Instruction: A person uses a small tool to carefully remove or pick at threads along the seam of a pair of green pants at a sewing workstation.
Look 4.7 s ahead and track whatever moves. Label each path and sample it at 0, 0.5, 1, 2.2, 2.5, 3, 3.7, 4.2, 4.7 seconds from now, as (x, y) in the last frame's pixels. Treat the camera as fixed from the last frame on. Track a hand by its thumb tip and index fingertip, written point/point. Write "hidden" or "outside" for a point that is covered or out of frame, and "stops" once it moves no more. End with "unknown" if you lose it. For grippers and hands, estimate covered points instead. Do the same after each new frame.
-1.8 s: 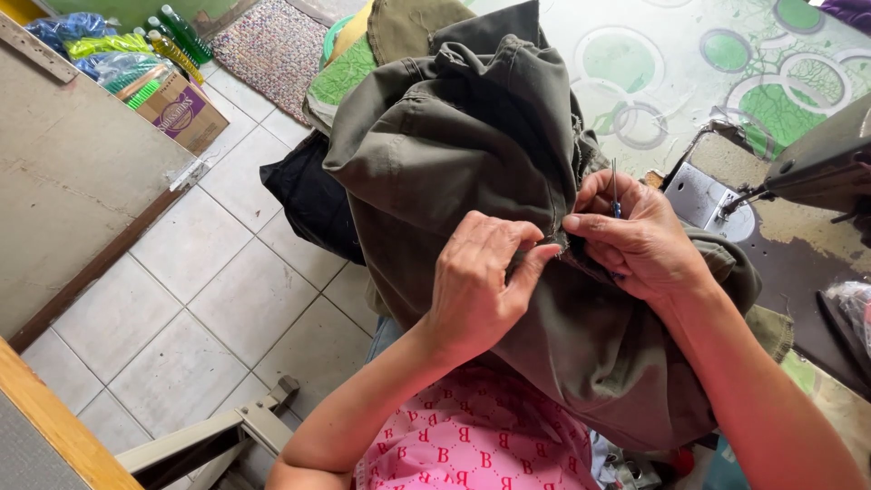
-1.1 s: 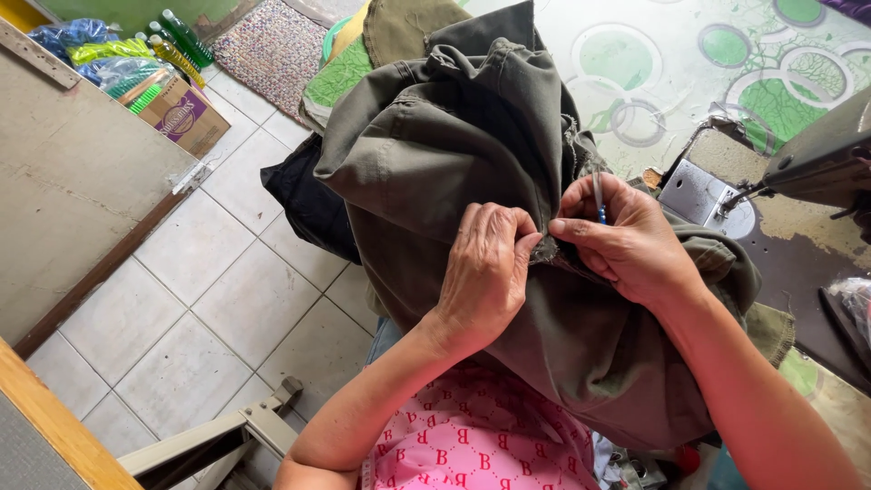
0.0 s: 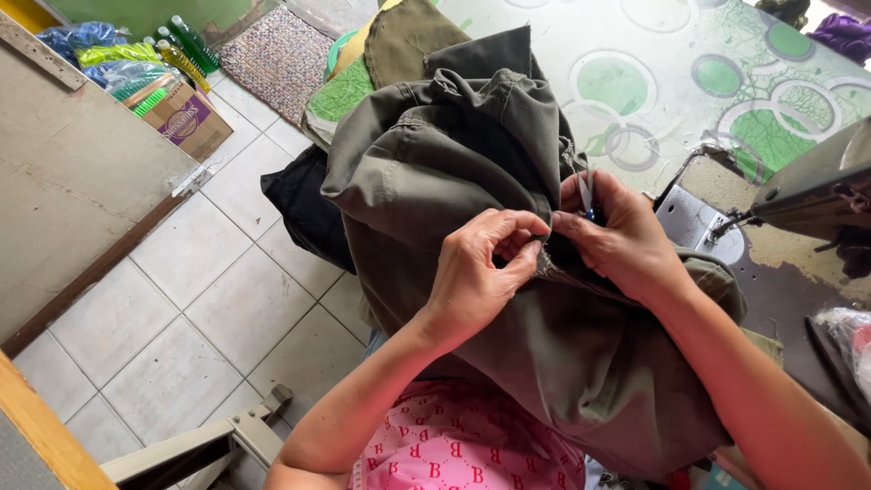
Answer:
small blue-handled thread snips: (589, 204) (573, 236) (560, 242) (556, 251) (560, 254) (557, 251) (562, 242) (554, 250) (551, 251)
left hand: (539, 242)/(541, 229) (529, 245)/(529, 224) (526, 249)/(519, 233) (527, 252)/(524, 225) (524, 249)/(514, 222) (524, 249)/(517, 222) (525, 254)/(516, 228) (528, 254)/(535, 237) (528, 255)/(534, 237)
right hand: (554, 215)/(562, 198) (559, 243)/(554, 237) (555, 246)/(550, 245) (549, 257)/(551, 255) (553, 260)/(554, 260) (553, 255)/(551, 256) (554, 249)/(554, 253) (550, 254)/(545, 255) (550, 257)/(546, 257)

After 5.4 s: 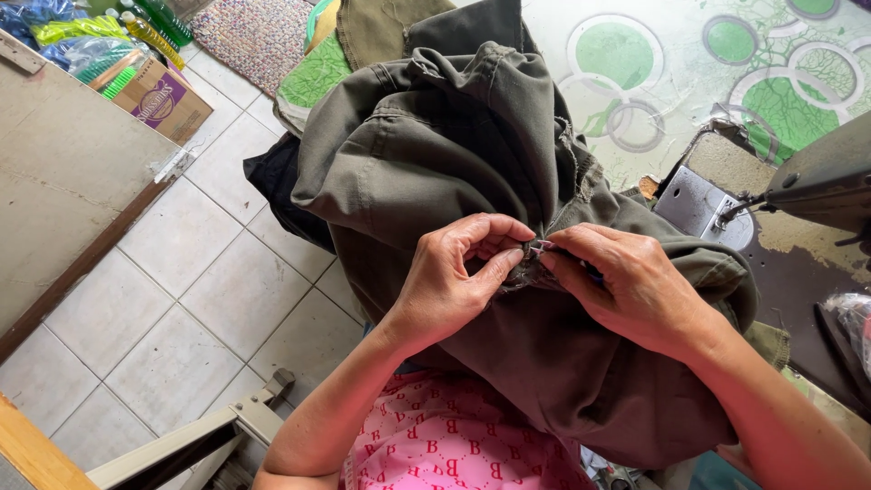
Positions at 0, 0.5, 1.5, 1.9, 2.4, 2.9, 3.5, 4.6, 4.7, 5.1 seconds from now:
small blue-handled thread snips: (561, 252) (558, 253) (558, 257) (560, 255) (559, 258) (557, 251) (540, 252) (549, 263) (552, 262) (578, 243)
left hand: (523, 253)/(532, 235) (520, 254)/(521, 233) (516, 256)/(511, 230) (518, 255)/(505, 233) (517, 257)/(502, 234) (519, 260)/(515, 236) (521, 264)/(536, 242) (514, 268)/(512, 242) stops
right hand: (549, 255)/(545, 257) (548, 257)/(549, 260) (548, 260)/(548, 261) (548, 261)/(551, 261) (547, 260)/(549, 261) (545, 258)/(547, 258) (543, 267)/(552, 267) (547, 269)/(547, 270) (546, 270)/(548, 270) (558, 253)/(558, 244)

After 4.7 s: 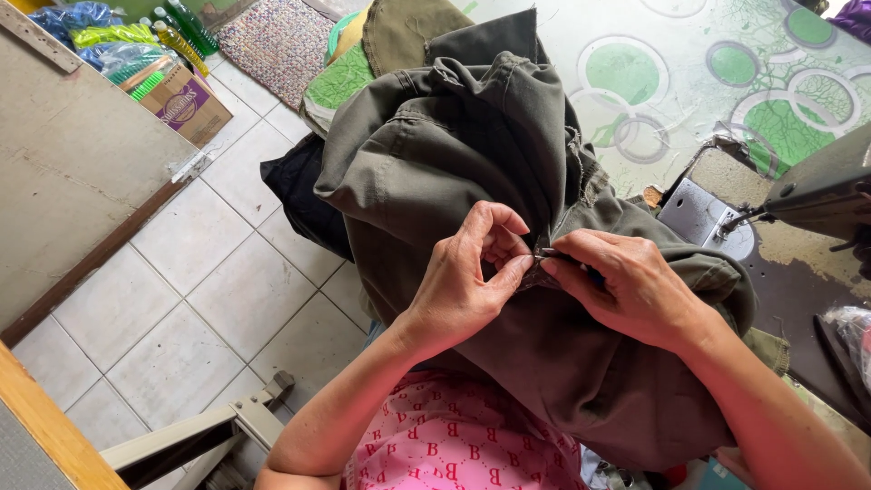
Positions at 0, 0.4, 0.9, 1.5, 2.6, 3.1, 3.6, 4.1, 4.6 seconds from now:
small blue-handled thread snips: (559, 257) (585, 240) (579, 235) (586, 229) (583, 232) (584, 230) (598, 226) (604, 225) (558, 250)
left hand: (525, 260)/(524, 234) (523, 261)/(522, 237) (527, 259)/(525, 244) (535, 258)/(533, 254) (523, 273)/(518, 277) (533, 272)/(527, 260) (533, 249)/(528, 252) (531, 252)/(546, 245) (530, 266)/(537, 239)
right hand: (554, 264)/(555, 265) (566, 249)/(566, 241) (547, 257)/(564, 244) (554, 254)/(574, 240) (546, 256)/(567, 244) (555, 263)/(563, 239) (559, 246)/(563, 220) (574, 240)/(575, 213) (558, 261)/(564, 260)

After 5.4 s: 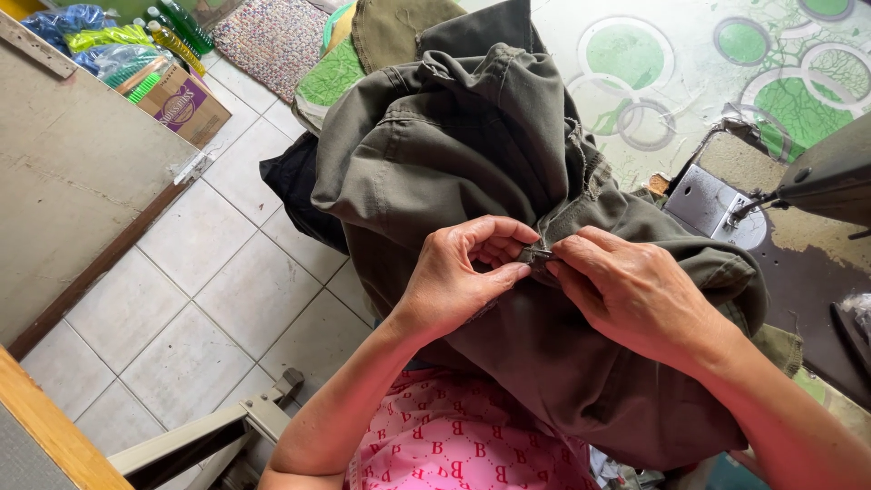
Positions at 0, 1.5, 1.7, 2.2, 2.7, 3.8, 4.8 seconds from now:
olive green pants: (517, 238) (520, 255) (526, 260) (508, 260) (485, 272) (522, 259) (520, 261)
small blue-handled thread snips: (550, 255) (555, 268) (553, 268) (553, 260) (577, 243) (580, 253) (601, 269)
left hand: (530, 269)/(536, 241) (529, 277)/(535, 246) (529, 280)/(534, 248) (527, 280)/(532, 251) (526, 308)/(509, 263) (542, 281)/(533, 263) (516, 290)/(519, 284)
right hand: (555, 267)/(563, 265) (554, 283)/(566, 282) (551, 283)/(567, 285) (543, 275)/(552, 273) (560, 255)/(578, 256) (556, 277)/(562, 266) (586, 289)/(595, 280)

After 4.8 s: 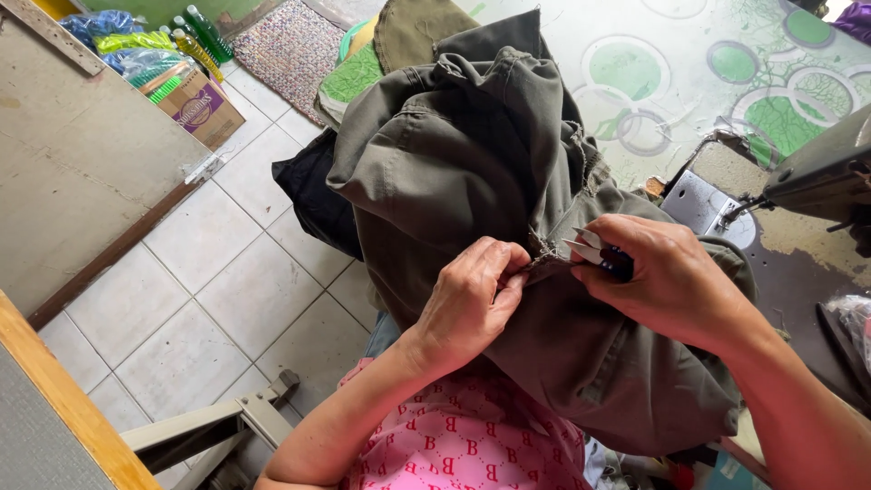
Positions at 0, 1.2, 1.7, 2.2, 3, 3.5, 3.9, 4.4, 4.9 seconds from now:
olive green pants: (524, 242) (539, 245) (517, 245) (489, 229) (505, 249) (503, 238) (515, 238) stops
small blue-handled thread snips: (600, 253) (630, 209) (583, 209) (590, 200) (601, 257) (628, 202) (626, 215) (616, 211) (611, 213)
left hand: (519, 270)/(522, 263) (443, 121)/(436, 91) outside unknown
right hand: (585, 272)/(594, 263) (595, 231)/(592, 213) (569, 217)/(580, 207) (559, 213)/(564, 219) (571, 272)/(568, 246) (581, 214)/(593, 190) (566, 223)/(593, 197) (572, 225)/(592, 210) (570, 219)/(587, 202)

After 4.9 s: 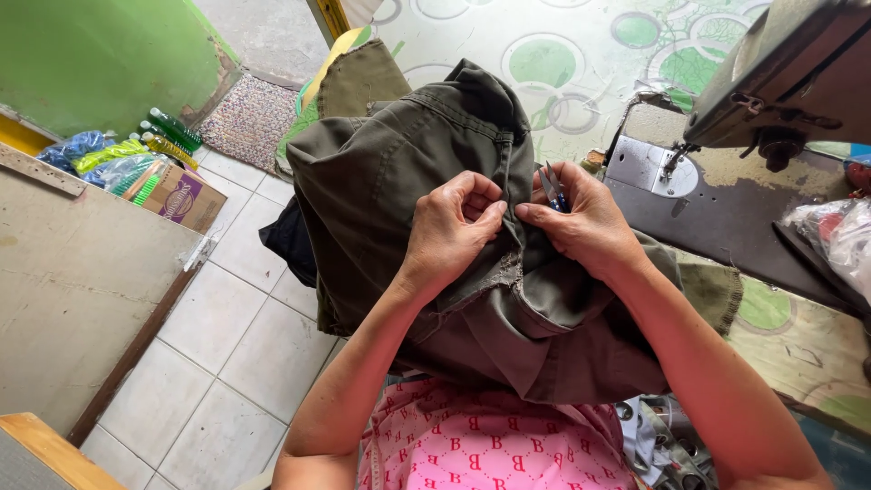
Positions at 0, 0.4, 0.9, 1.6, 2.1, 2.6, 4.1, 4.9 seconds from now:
olive green pants: (476, 234) (471, 231) (460, 234) stops
small blue-handled thread snips: (554, 192) (558, 191) (544, 232) (552, 210) (560, 207) (571, 215) (542, 233) (530, 241)
left hand: (501, 205)/(500, 197) (493, 227)/(494, 214) (510, 275)/(492, 254) (507, 252)/(496, 236) (504, 242)/(498, 215) (503, 244)/(495, 223) (505, 242)/(503, 228) (507, 236)/(512, 234)
right hand: (520, 207)/(532, 188) (524, 209)/(536, 192) (515, 258)/(529, 210) (521, 228)/(532, 206) (525, 226)/(535, 205) (539, 220)/(548, 209) (520, 238)/(525, 233) (530, 253)/(530, 243)

